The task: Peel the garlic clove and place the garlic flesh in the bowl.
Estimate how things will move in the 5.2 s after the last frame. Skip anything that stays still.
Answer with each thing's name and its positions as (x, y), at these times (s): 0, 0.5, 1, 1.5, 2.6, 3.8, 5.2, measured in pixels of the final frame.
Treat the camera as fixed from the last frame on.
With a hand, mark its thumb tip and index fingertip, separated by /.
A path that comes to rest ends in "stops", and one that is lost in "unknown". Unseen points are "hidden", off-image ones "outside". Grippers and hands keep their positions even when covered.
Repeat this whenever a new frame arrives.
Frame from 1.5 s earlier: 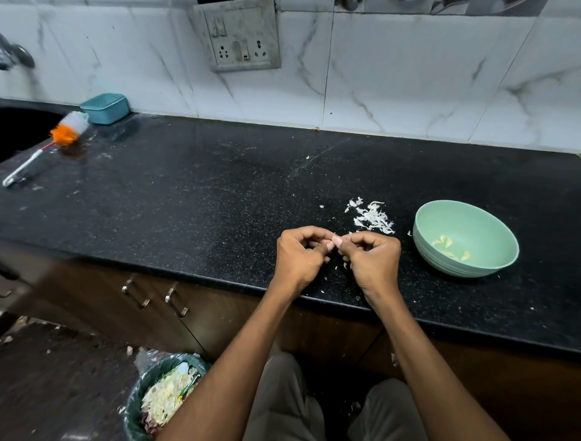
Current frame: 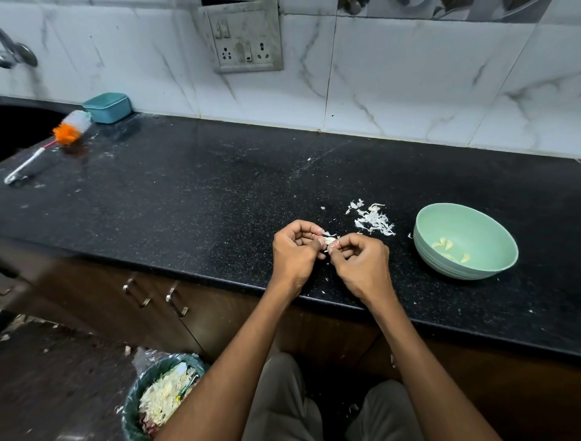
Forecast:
left hand: (320, 241)/(321, 234) (332, 247)/(333, 241) (326, 246)/(330, 241) (321, 242)/(322, 237) (324, 240)/(329, 240) (318, 239)/(324, 252) (327, 240)/(342, 240)
right hand: (332, 250)/(331, 251) (339, 243)/(340, 237) (336, 245)/(334, 238) (337, 248)/(334, 238) (336, 249)/(336, 240) (330, 250)/(330, 239) (455, 229)/(446, 217)

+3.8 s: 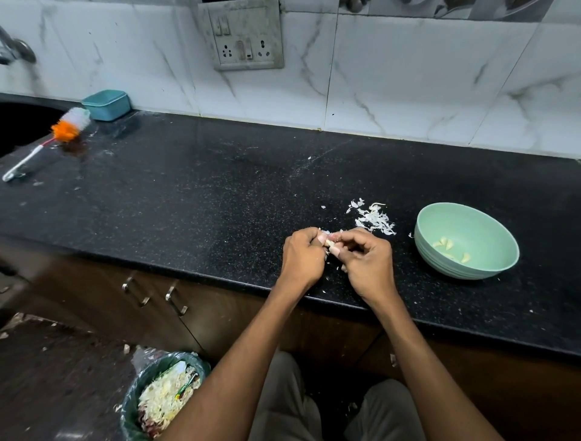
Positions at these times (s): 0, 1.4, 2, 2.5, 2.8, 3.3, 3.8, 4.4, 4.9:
left hand: (318, 238)/(324, 252) (328, 239)/(343, 240) (328, 250)/(343, 243) (324, 248)/(339, 232) (325, 246)/(335, 231) (329, 248)/(337, 231) (323, 238)/(328, 225) (300, 228)/(302, 212) (305, 227)/(305, 210)
right hand: (331, 249)/(331, 239) (456, 229)/(448, 217) (454, 228)/(443, 211) (340, 263)/(330, 251) (372, 256)/(361, 235) (342, 254)/(342, 247) (348, 250)/(345, 243) (309, 279)/(299, 258) (352, 253)/(361, 227)

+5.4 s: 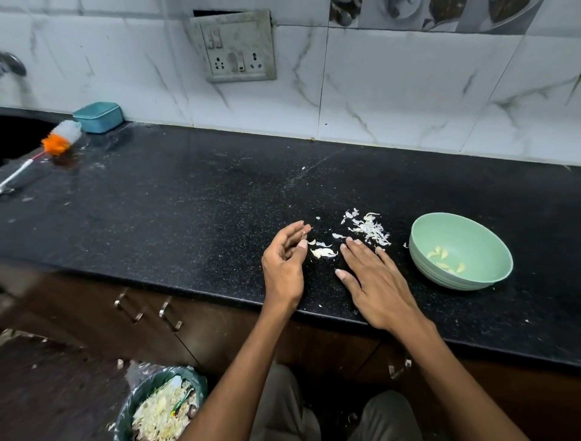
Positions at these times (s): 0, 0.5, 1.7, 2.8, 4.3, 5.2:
left hand: (301, 243)/(302, 224) (304, 247)/(305, 227) (303, 253)/(314, 243) (332, 259)/(332, 251) (316, 253)/(322, 254) (318, 256)/(326, 257)
right hand: (341, 268)/(342, 241) (354, 238)/(352, 237) (327, 248)/(328, 244) (335, 247)/(338, 241) (330, 259)/(326, 257) (332, 258)/(342, 276)

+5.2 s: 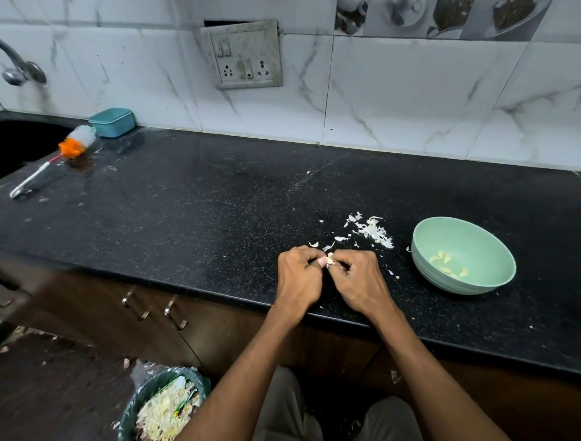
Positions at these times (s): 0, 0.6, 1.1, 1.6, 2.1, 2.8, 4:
right hand: (333, 260)/(343, 278) (337, 256)/(334, 272) (336, 256)/(334, 272) (336, 255)/(344, 272) (338, 255)/(342, 272) (338, 255)/(334, 269) (342, 261)/(330, 253)

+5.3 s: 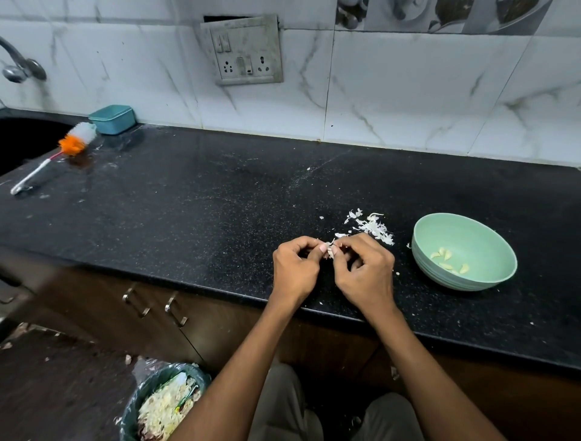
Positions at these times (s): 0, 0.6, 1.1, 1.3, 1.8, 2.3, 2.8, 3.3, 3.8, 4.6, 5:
left hand: (322, 246)/(326, 249) (324, 249)/(326, 250) (322, 246)/(328, 245) (318, 245)/(325, 243) (321, 249)/(328, 244) (319, 257)/(328, 250) (321, 254)/(326, 257) (314, 250)/(320, 251) (318, 246)/(323, 252) (321, 253)/(325, 253) (322, 254)/(326, 256)
right hand: (338, 248)/(337, 245) (333, 257)/(327, 254) (341, 246)/(338, 244) (350, 240)/(351, 241) (338, 249)/(333, 242) (330, 252)/(327, 247) (337, 249)/(335, 246) (332, 256)/(331, 252) stops

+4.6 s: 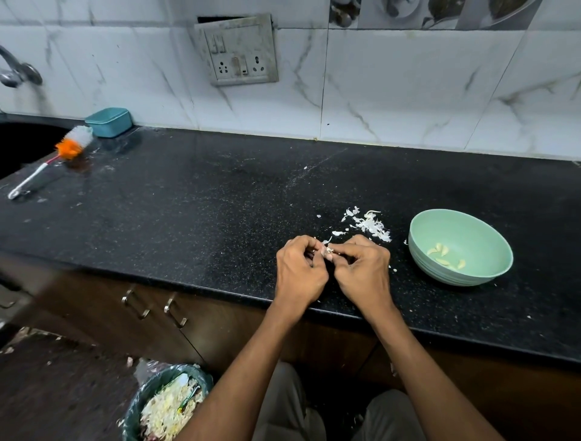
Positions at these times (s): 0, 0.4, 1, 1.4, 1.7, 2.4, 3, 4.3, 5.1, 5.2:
left hand: (318, 251)/(322, 251) (319, 252)/(322, 255) (321, 258)/(319, 263) (320, 253)/(318, 259) (317, 247)/(319, 253) (328, 249)/(325, 249) (325, 255)/(327, 255) (326, 259)/(324, 262) (324, 254)/(324, 252) (325, 255)/(324, 254)
right hand: (333, 253)/(328, 243) (333, 255)/(327, 247) (331, 259)/(325, 260) (328, 256)/(327, 247) (329, 250)/(329, 243) (332, 248)/(331, 242) (331, 252)/(330, 249) (334, 249)/(333, 241) (333, 250)/(328, 250) (332, 250)/(329, 252)

